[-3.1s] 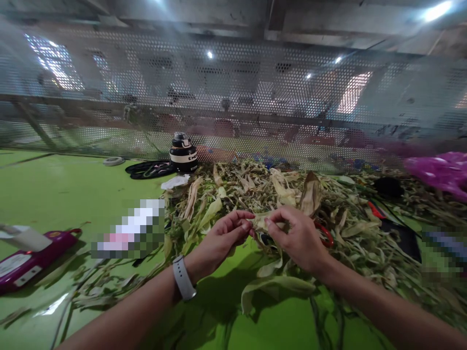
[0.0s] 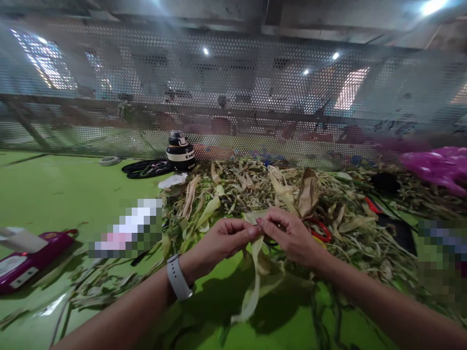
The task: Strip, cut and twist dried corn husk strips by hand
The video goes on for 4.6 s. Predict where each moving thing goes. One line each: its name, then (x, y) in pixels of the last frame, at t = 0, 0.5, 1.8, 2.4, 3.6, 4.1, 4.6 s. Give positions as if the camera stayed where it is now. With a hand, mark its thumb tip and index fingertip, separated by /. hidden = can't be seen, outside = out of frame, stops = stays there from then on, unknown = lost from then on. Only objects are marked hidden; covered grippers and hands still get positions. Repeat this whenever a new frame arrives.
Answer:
pale twisted corn husk strip: (257, 249) (263, 258) (248, 225) (245, 220) (245, 220) (241, 218) (241, 217)
left hand: (259, 232)/(253, 248) (275, 278)/(265, 291) (250, 219)/(247, 226) (247, 216)/(247, 219) (243, 213)/(239, 232) (245, 218)/(245, 231) (250, 223)/(250, 239)
right hand: (259, 223)/(270, 238) (255, 227)/(266, 242) (258, 227)/(261, 236) (255, 234)/(257, 234) (258, 229)/(261, 236) (257, 222)/(258, 222) (251, 230)/(248, 231)

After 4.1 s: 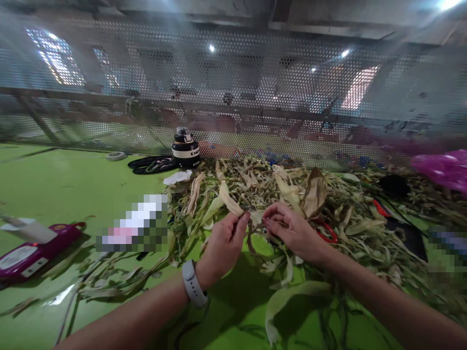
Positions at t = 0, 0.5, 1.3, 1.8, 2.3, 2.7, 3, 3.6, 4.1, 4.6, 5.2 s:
pale twisted corn husk strip: (247, 217) (247, 215) (251, 212) (258, 212) (263, 211) (264, 215) (264, 215) (256, 218) (254, 216) (250, 217) (248, 222)
left hand: (251, 217)/(250, 230) (256, 222)/(256, 239) (257, 220)/(257, 232) (259, 224)/(258, 234) (261, 229)/(264, 233) (260, 226)/(257, 237) (261, 226)/(255, 239) (261, 227)/(257, 240) (257, 225)/(259, 237) (255, 219)/(251, 230) (255, 221)/(252, 223)
right hand: (263, 222)/(263, 221) (257, 229)/(253, 230) (262, 221)/(259, 215) (266, 217)/(266, 213) (264, 224)/(268, 229) (262, 228)/(266, 233) (263, 231)/(267, 235) (266, 226)/(271, 232) (266, 225)/(271, 232) (262, 225)/(265, 236) (262, 225)/(266, 236)

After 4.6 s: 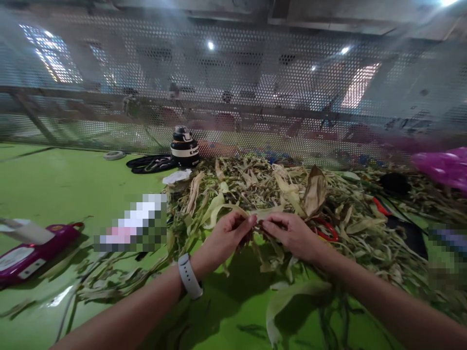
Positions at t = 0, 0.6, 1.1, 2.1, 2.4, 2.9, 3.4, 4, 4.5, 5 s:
pale twisted corn husk strip: (250, 217) (248, 221) (251, 222) (248, 221) (244, 219) (245, 219) (240, 218) (247, 220) (240, 224) (237, 254)
left hand: (255, 218)/(251, 230) (255, 220)/(252, 223) (259, 223)/(249, 236) (259, 221)/(250, 230) (255, 219)/(251, 224) (254, 217)/(255, 218) (255, 218)/(251, 226) (253, 218)/(258, 223) (259, 233)/(259, 245) (280, 270)/(276, 281)
right hand: (263, 224)/(265, 235) (262, 225)/(267, 236) (265, 220)/(267, 231) (265, 219)/(271, 231) (268, 215)/(274, 228) (262, 227)/(267, 230) (263, 232)/(263, 237) (265, 226)/(264, 212) (265, 222)/(266, 226) (251, 260)/(241, 242)

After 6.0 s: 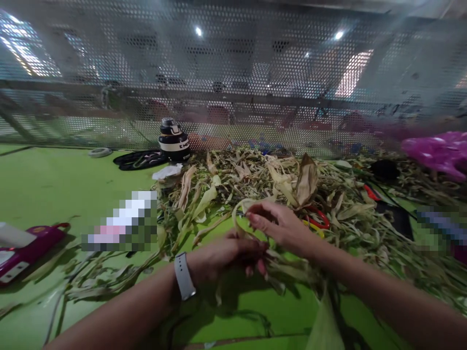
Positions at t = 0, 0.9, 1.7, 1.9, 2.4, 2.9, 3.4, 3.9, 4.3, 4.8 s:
pale twisted corn husk strip: (242, 222) (240, 215) (240, 209) (241, 210) (242, 214) (244, 213) (246, 213) (250, 211) (251, 205) (246, 207)
left hand: (269, 245)/(268, 261) (252, 219)/(253, 226) (252, 217)/(251, 218) (252, 217)/(251, 220) (252, 217)/(242, 233) (252, 217)/(245, 233) (252, 216)/(249, 227) (257, 218)/(250, 231) (258, 219)/(252, 230) (252, 211)/(253, 217)
right hand: (247, 221)/(248, 226) (259, 217)/(270, 226) (261, 211)/(263, 217) (257, 215)/(259, 217) (255, 221)/(253, 224) (256, 213)/(252, 217) (252, 214)/(253, 213) (252, 210)/(251, 213) (256, 205)/(254, 207) (254, 215)/(252, 217)

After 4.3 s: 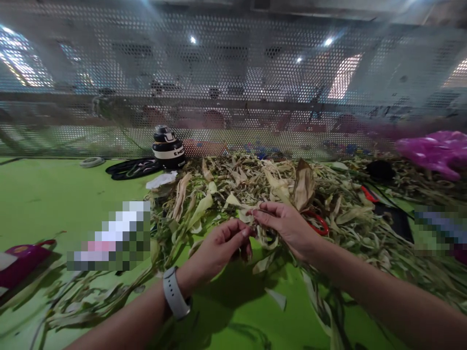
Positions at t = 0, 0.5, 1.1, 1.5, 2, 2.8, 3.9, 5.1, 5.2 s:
pale twisted corn husk strip: (247, 214) (242, 216) (240, 220) (250, 224) (252, 229) (242, 225) (229, 216) (235, 215) (240, 216)
broad green corn husk leaf: (337, 331) (337, 331) (337, 331) (337, 331) (337, 331) (337, 331) outside (271, 275) (271, 275)
left hand: (254, 229)/(249, 240) (248, 221)/(250, 226) (243, 217)/(240, 227) (261, 244)/(258, 258) (264, 249)/(261, 268) (247, 225)/(248, 239) (233, 210)/(230, 216) (241, 216)/(240, 225) (245, 222)/(243, 231)
right hand: (252, 215)/(250, 216) (250, 224)/(249, 227) (251, 227)/(247, 221) (247, 225)/(246, 228) (244, 226)/(249, 233) (252, 220)/(259, 227) (336, 345)/(325, 335) (245, 214)/(242, 212) (246, 214)/(245, 219)

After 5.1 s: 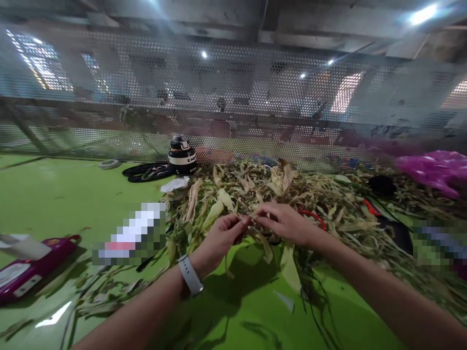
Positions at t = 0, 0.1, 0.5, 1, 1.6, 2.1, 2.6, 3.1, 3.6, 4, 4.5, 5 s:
left hand: (255, 221)/(252, 230) (258, 227)/(255, 236) (247, 214)/(252, 216) (244, 213)/(248, 212) (240, 207)/(244, 209) (246, 213)/(246, 213) (248, 219)/(250, 218) (250, 218)/(252, 220) (245, 214)/(245, 217) (254, 228)/(259, 231) (257, 229)/(255, 233) (253, 225)/(248, 213)
right hand: (257, 220)/(253, 218) (258, 220)/(256, 224) (272, 204)/(265, 196) (249, 224)/(256, 237) (245, 234)/(240, 231) (254, 227)/(254, 231) (258, 215)/(258, 219) (256, 214)/(256, 211) (254, 230)/(250, 231) (261, 215)/(260, 220) (259, 214)/(260, 220) (254, 216)/(257, 222)

